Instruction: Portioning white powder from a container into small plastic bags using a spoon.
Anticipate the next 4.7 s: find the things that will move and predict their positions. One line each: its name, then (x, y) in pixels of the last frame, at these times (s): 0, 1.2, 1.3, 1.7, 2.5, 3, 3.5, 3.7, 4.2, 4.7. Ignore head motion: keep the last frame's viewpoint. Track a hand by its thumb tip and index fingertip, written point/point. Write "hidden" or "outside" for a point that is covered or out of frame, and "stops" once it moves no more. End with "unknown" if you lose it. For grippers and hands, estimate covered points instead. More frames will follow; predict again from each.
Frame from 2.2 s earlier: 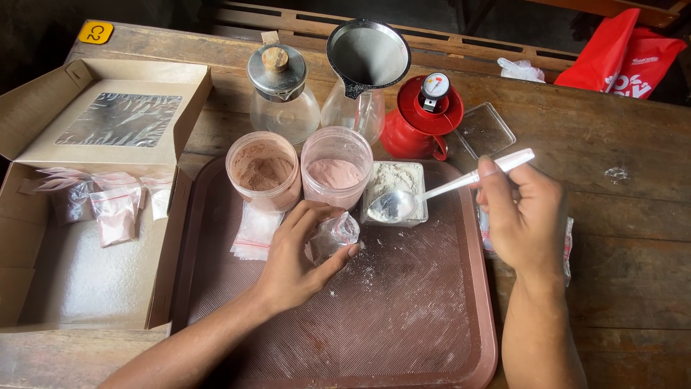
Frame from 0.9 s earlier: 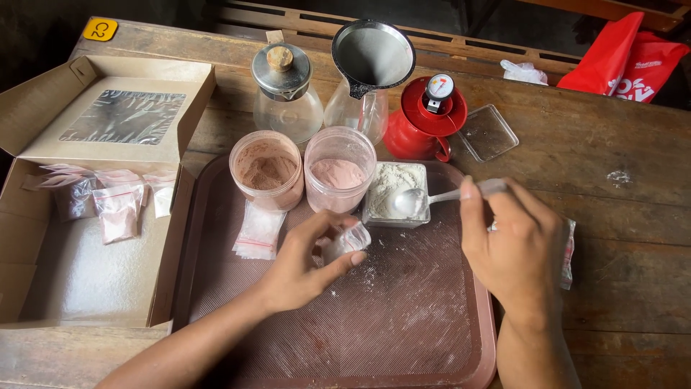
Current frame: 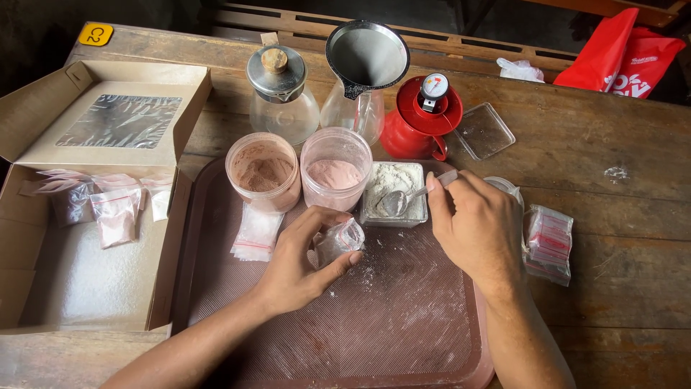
metal spoon: (417, 193) (418, 190) (419, 190) (431, 183) (420, 202) (397, 223) (398, 221) (424, 209) (444, 183) (436, 187)
left hand: (359, 254)/(347, 221) (359, 255)/(347, 219) (358, 254)/(348, 218) (358, 254)/(346, 219) (357, 252)/(345, 214) (355, 248)/(338, 211) (356, 248)/(338, 211) (354, 249)/(338, 210) (355, 250)/(347, 221) (355, 248)/(344, 219)
right hand: (429, 180)/(442, 202) (443, 177)/(450, 198) (444, 176)/(452, 199) (454, 164)/(452, 186) (448, 184)/(445, 209) (421, 213)/(435, 239) (425, 211)/(440, 242) (456, 199)/(474, 238) (472, 172)/(487, 209) (459, 174)/(476, 208)

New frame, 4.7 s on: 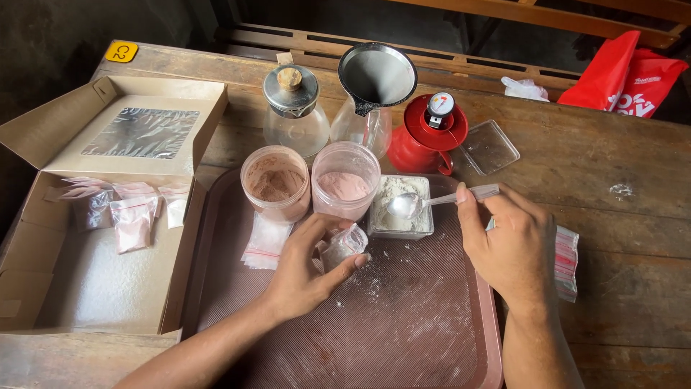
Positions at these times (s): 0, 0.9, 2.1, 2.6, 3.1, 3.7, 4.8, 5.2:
metal spoon: (442, 200) (423, 203) (458, 201) (424, 217) (409, 225) (410, 228) stops
right hand: (464, 188)/(481, 222) (439, 195)/(452, 216) (496, 181)/(495, 215) (451, 201)/(453, 231) (440, 210)/(460, 244) (438, 214)/(464, 252) (442, 215)/(460, 251) (442, 219)/(455, 248)

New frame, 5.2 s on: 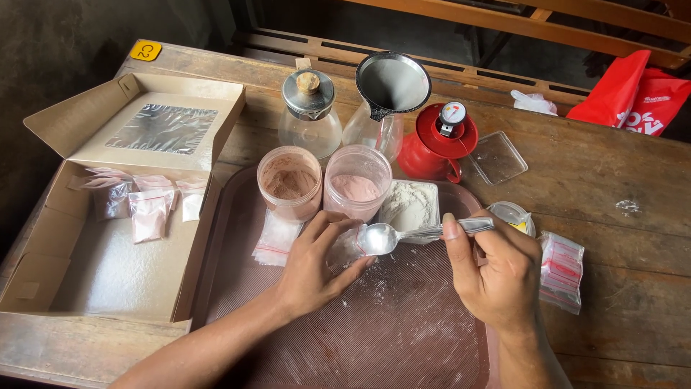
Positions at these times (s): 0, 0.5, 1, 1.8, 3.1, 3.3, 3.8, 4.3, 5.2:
metal spoon: (424, 231) (430, 230) (442, 228) (453, 208) (449, 210) (449, 209) (452, 209) (451, 210) (456, 200)
small clear zip bag: (347, 249) (349, 248) (350, 248) (351, 247) (361, 251) (364, 253) (364, 261) (357, 252) (350, 241)
left hand: (370, 261)/(360, 221) (372, 261)/(360, 222) (371, 261)/(360, 223) (369, 259)/(360, 223) (371, 265)/(368, 239) (372, 265)/(374, 245) (376, 275)/(377, 247) (371, 264)/(371, 236) (368, 256)/(356, 220)
right hand: (453, 222)/(464, 251) (461, 217)/(483, 261) (478, 216)/(496, 258) (482, 196)/(499, 236) (470, 199)/(480, 223) (467, 198)/(494, 234) (471, 200)/(489, 229) (469, 203)/(488, 234) (473, 195)/(484, 220)

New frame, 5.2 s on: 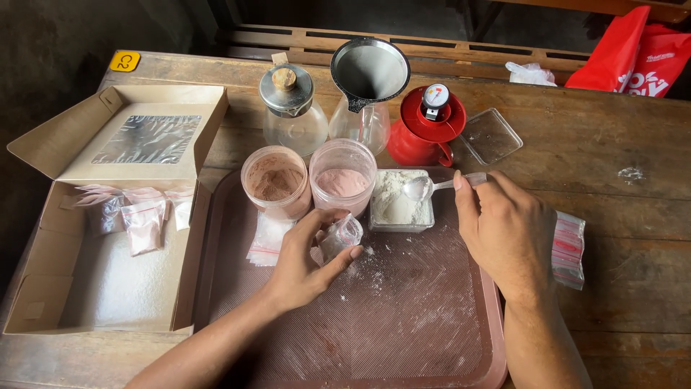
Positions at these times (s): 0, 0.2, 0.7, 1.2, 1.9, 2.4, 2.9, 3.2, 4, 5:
metal spoon: (443, 186) (445, 189) (433, 191) (441, 187) (431, 190) (427, 191) (430, 189) (453, 182) (429, 193) (455, 182)
right hand: (459, 180)/(472, 204) (463, 178)/(478, 202) (444, 182)/(462, 208) (460, 177)/(473, 199) (444, 179)/(459, 201) (441, 181)/(457, 201) (447, 180)/(460, 200) (475, 167)/(482, 196) (446, 180)/(459, 203) (487, 164)/(482, 186)

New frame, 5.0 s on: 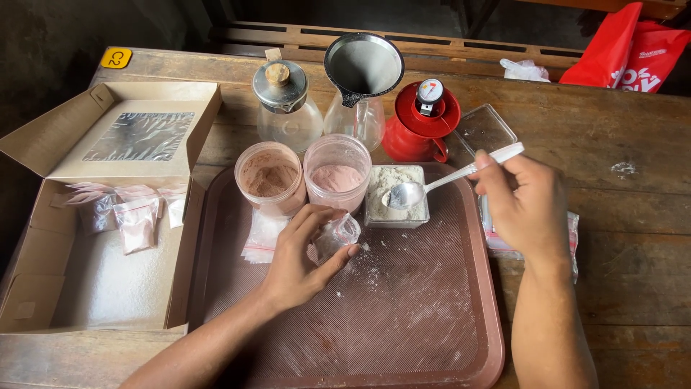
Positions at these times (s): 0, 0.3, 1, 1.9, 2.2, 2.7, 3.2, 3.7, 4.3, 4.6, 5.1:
metal spoon: (450, 177) (440, 192) (412, 210) (408, 218) (409, 219) (406, 224) (408, 223) (404, 224) (401, 230) (402, 231) (441, 204)
right hand: (481, 158)/(476, 180) (475, 170)/(476, 207) (438, 192)/(440, 219) (434, 202)/(465, 242) (432, 203)/(459, 243) (426, 209)/(454, 244) (431, 207)/(456, 245) (429, 209)/(448, 239) (426, 214)/(445, 244) (423, 218)/(450, 250) (471, 193)/(481, 227)

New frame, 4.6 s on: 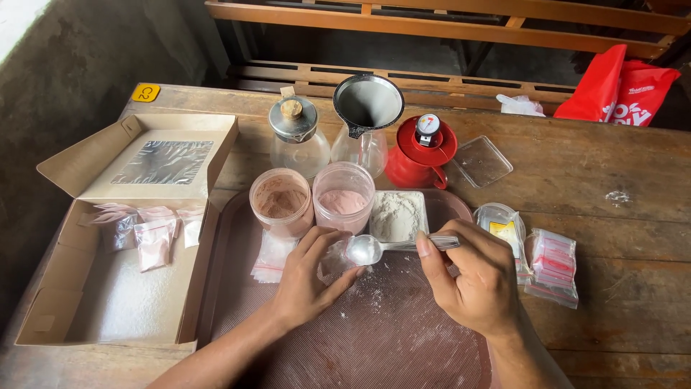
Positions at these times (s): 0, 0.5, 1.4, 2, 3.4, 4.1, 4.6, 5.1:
metal spoon: (401, 246) (436, 223) (428, 217) (420, 217) stops
small clear zip bag: (336, 259) (338, 258) (343, 259) (327, 239) (354, 275) (349, 274) (373, 275) (365, 256)
left hand: (362, 271)/(349, 234) (360, 268)/(346, 234) (336, 250)/(362, 239) (339, 250)/(324, 219) (366, 296)/(358, 257) (366, 293)/(351, 253) (368, 294)/(367, 271) (362, 274)/(360, 269)
right hand: (421, 237)/(447, 267) (465, 216)/(475, 247) (445, 206)/(462, 230) (436, 205)/(446, 228) (376, 291)/(395, 271) (357, 281)/(370, 270) (385, 270)/(386, 262) (372, 278)/(378, 242)

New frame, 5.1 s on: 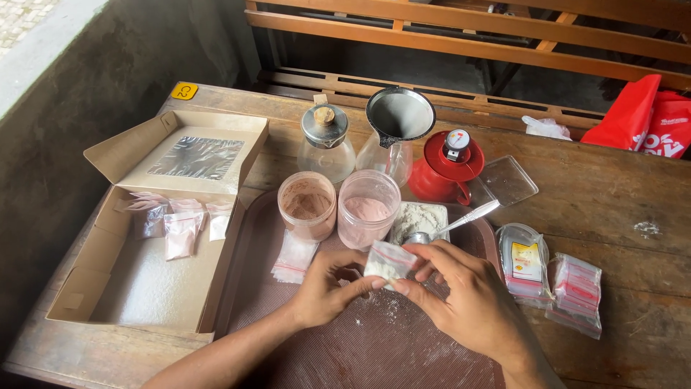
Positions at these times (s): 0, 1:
right hand: (395, 287)/(402, 252) (378, 297)/(393, 282)

